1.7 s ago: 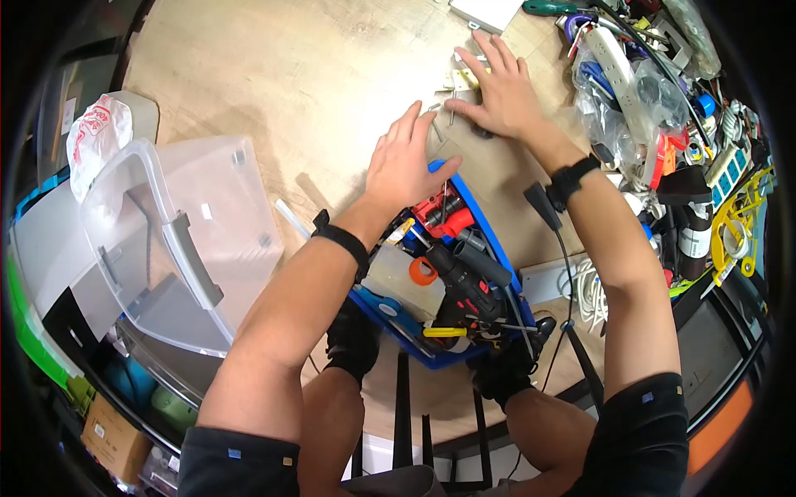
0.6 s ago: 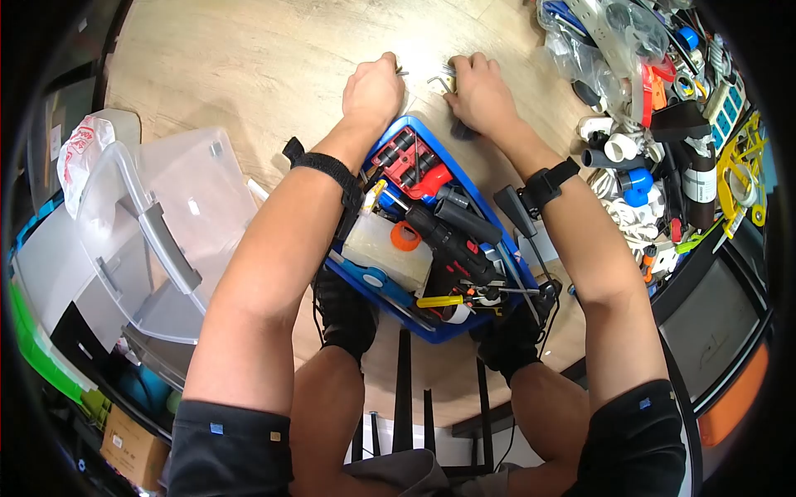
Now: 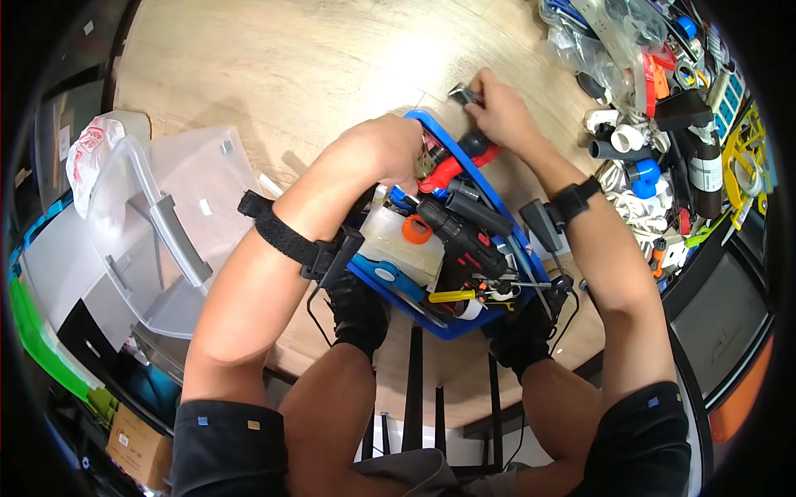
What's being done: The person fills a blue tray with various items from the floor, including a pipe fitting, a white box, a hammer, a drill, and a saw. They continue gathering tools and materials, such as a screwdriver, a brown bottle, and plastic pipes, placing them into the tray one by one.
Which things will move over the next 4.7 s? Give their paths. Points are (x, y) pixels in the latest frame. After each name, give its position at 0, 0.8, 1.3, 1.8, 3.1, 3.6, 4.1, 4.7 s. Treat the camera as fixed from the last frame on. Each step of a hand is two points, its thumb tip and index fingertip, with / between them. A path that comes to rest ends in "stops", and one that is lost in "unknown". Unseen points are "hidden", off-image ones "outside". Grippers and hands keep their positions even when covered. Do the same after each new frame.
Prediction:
red and dark gray hand tool: (479, 147) (478, 158) (505, 227) (482, 255) (418, 214) (411, 206) stops
black rectangular block: hidden hidden hidden (506, 332) (534, 267) (522, 264) hidden hidden
left hand: (401, 169)/(396, 163) (387, 192)/(359, 196) (449, 235)/(443, 190) (464, 260)/(484, 217) (426, 238)/(441, 190) (418, 213)/(420, 168) (359, 135)/(373, 138) (370, 142)/(361, 154)
right hand: (467, 108)/(474, 89) (489, 161)/(469, 138) (506, 241)/(503, 178) (510, 355)/(497, 334) (553, 302)/(555, 295) (543, 290)/(542, 277) (524, 274)/(520, 246) (613, 160)/(621, 126)

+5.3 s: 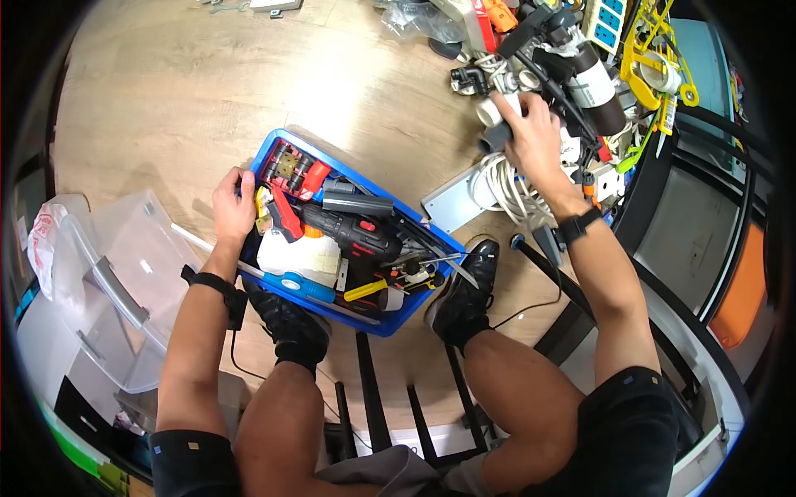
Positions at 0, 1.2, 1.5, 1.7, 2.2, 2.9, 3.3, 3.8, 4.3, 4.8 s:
dark gray pipe with elbow and red valve: (498, 135) (398, 211) (396, 222) (362, 226) (322, 216) (323, 218) (319, 204) (308, 188) (302, 220) (332, 240)
white pipe coupling: (496, 109) (392, 162) (402, 155) (338, 165) (290, 194) (297, 185) stops
blue pipe elbow fitting: hidden (430, 238) (456, 239) (423, 234) (392, 210) (394, 284) hidden hidden hidden (390, 279)
white bent bracket: hidden (322, 253) (325, 258) (328, 278) (331, 295) (315, 297) (315, 294) (318, 297) (303, 290) (250, 241)
left hand: (250, 169)/(247, 182) (330, 269)/(323, 229) (309, 271)/(308, 260) (325, 278)/(317, 269) (329, 266)/(320, 256) (312, 272)/(304, 270) (315, 276)/(304, 262) (305, 296)/(296, 218) (307, 315)/(320, 244) (245, 259)/(239, 223)
right hand: (509, 132)/(494, 94) (401, 205)/(386, 173) (401, 177)/(400, 174) (332, 180)/(342, 184) (280, 203)/(323, 206) (391, 304)/(378, 273) (335, 304)/(346, 243) (339, 301)/(337, 233) (344, 313)/(332, 248) (430, 300)/(395, 249)

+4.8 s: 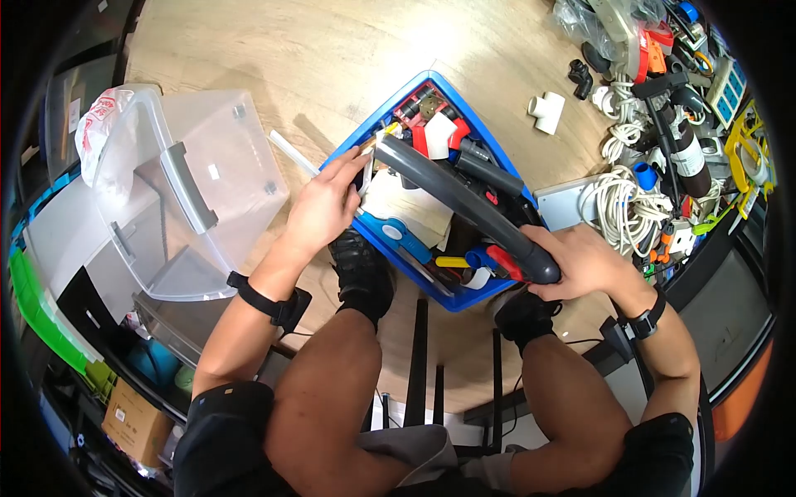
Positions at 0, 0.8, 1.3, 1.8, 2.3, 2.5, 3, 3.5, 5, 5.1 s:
dark gray pipe with elbow and red valve: (464, 201) (453, 279) stops
white bent bracket: (367, 174) (368, 163) (368, 155) hidden hidden hidden hidden hidden hidden hidden
white T-shaped pipe fitting: (546, 112) (546, 112) (549, 111) (520, 109) (371, 157) (381, 153) stops
small black elbow fitting: (580, 78) (580, 78) (580, 78) (580, 78) (580, 78) (580, 78) (570, 88) (533, 223) hidden hidden
black stand with base and clip: (658, 109) (658, 109) (658, 109) (658, 109) (658, 109) (658, 109) (658, 109) (658, 109) (643, 138) (633, 144)
left hand: (354, 191)/(361, 151) (402, 254)/(421, 201) (385, 201)/(372, 158) (381, 201)/(384, 170) (346, 219)/(340, 195) (372, 172)/(364, 151) (375, 171)/(369, 153) (373, 176)/(367, 156) (370, 168)/(362, 152) (369, 171)/(362, 154)
right hand: (540, 291)/(524, 232) (522, 308)/(516, 273) (548, 142)/(546, 110) (524, 133)/(528, 92) (371, 187)/(373, 159) (416, 181)/(415, 153) (568, 103)/(576, 76) (547, 267)/(543, 243) (655, 192)/(662, 173) (656, 199)/(661, 183)

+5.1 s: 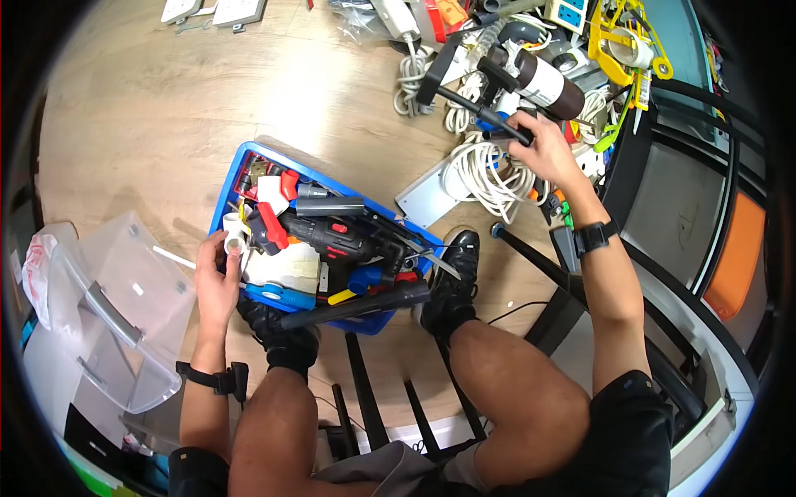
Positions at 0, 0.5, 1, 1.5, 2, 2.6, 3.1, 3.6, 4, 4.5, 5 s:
white T-shaped pipe fitting: (234, 234) (217, 244) stops
black stand with base and clip: (470, 104) (327, 265) (291, 308) (173, 222) (289, 245) (209, 282) (239, 262) (281, 273) (256, 276) (249, 269) (251, 271)
long black rod: hidden (468, 180) (455, 203) (394, 230) (510, 143) (280, 227) (311, 234) stops
black T-shaped clamp: (498, 75) (498, 75) (498, 75) (498, 75) (498, 75) (498, 75) (490, 62) (533, 89) (369, 272) (324, 307) (324, 307)
blue and white pipe assembly: (493, 123) (493, 123) (493, 123) (493, 123) (493, 123) (493, 123) (493, 123) (493, 123) (493, 123) (461, 124) (448, 125)
left hand: (233, 249)/(225, 236) (309, 296)/(299, 254) (263, 302)/(267, 291) (181, 241)/(176, 221) (289, 270)/(302, 243) (218, 292)/(236, 296) (244, 269)/(253, 282) (281, 288)/(271, 269) (261, 289)/(254, 276) (253, 283)/(247, 273) (253, 284)/(247, 271)
right hand: (513, 146)/(513, 127) (408, 270)/(386, 251) (397, 313)/(343, 255) (426, 232)/(386, 221) (521, 110)/(519, 81) (280, 246)/(267, 221) (472, 61)/(487, 44) (536, 91)/(542, 101) (369, 281)/(366, 264) (471, 131)/(480, 103) (557, 120)/(555, 113)

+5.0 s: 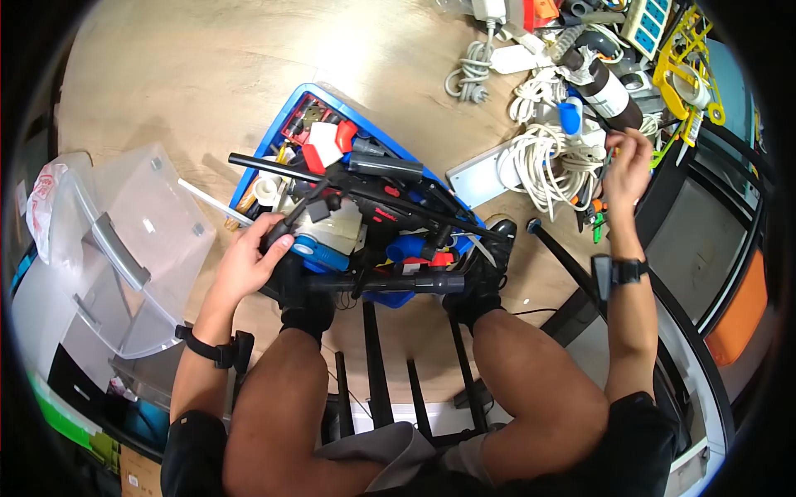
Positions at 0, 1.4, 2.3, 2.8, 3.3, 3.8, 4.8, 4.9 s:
black stand with base and clip: (287, 221) (294, 195) (321, 204) (315, 209) (302, 225) (310, 213) stops
brown bottle with white label: (606, 94) (428, 248) (391, 252) stops
blue and white pipe assembly: (571, 119) (571, 119) (557, 111) (610, 111) (410, 291) (351, 275) stops
left hand: (288, 235)/(282, 221) (295, 193)/(293, 189) (307, 224)/(304, 202) (309, 230)/(302, 202) (284, 214)/(277, 202) (307, 285)/(294, 235) (244, 124)/(263, 144) (242, 126)/(260, 143)
right hand: (620, 135)/(618, 127) (469, 287)/(456, 204) (572, 132)/(570, 97) (594, 121)/(599, 109) (419, 316)/(430, 286) (533, 127)/(535, 124) (468, 258)/(475, 251) (474, 247)/(479, 241)

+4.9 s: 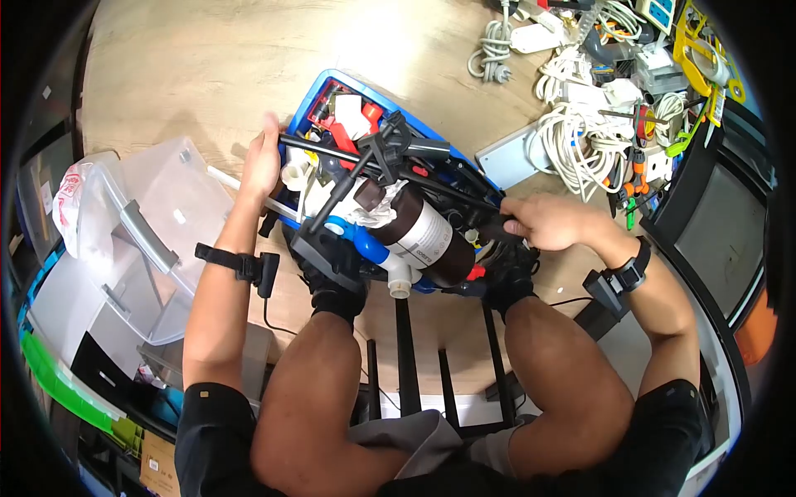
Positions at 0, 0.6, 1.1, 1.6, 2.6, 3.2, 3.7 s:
blue plastic tray: (386, 186) (387, 185) (387, 186) (385, 186) (383, 164) stops
black round disc: (500, 229) (443, 162) (406, 98) stops
left hand: (268, 113)/(288, 130) (256, 112)/(292, 132) (246, 116)/(291, 134) (245, 106)/(294, 132) (230, 129)/(260, 138) (239, 119)/(267, 142) (248, 131)/(256, 141)
right hand: (505, 226)/(510, 221) (450, 153)/(452, 129) (485, 211)/(502, 215) (491, 263)/(483, 247) (506, 156)/(491, 160) (487, 176)/(481, 177) (492, 174)/(485, 173)

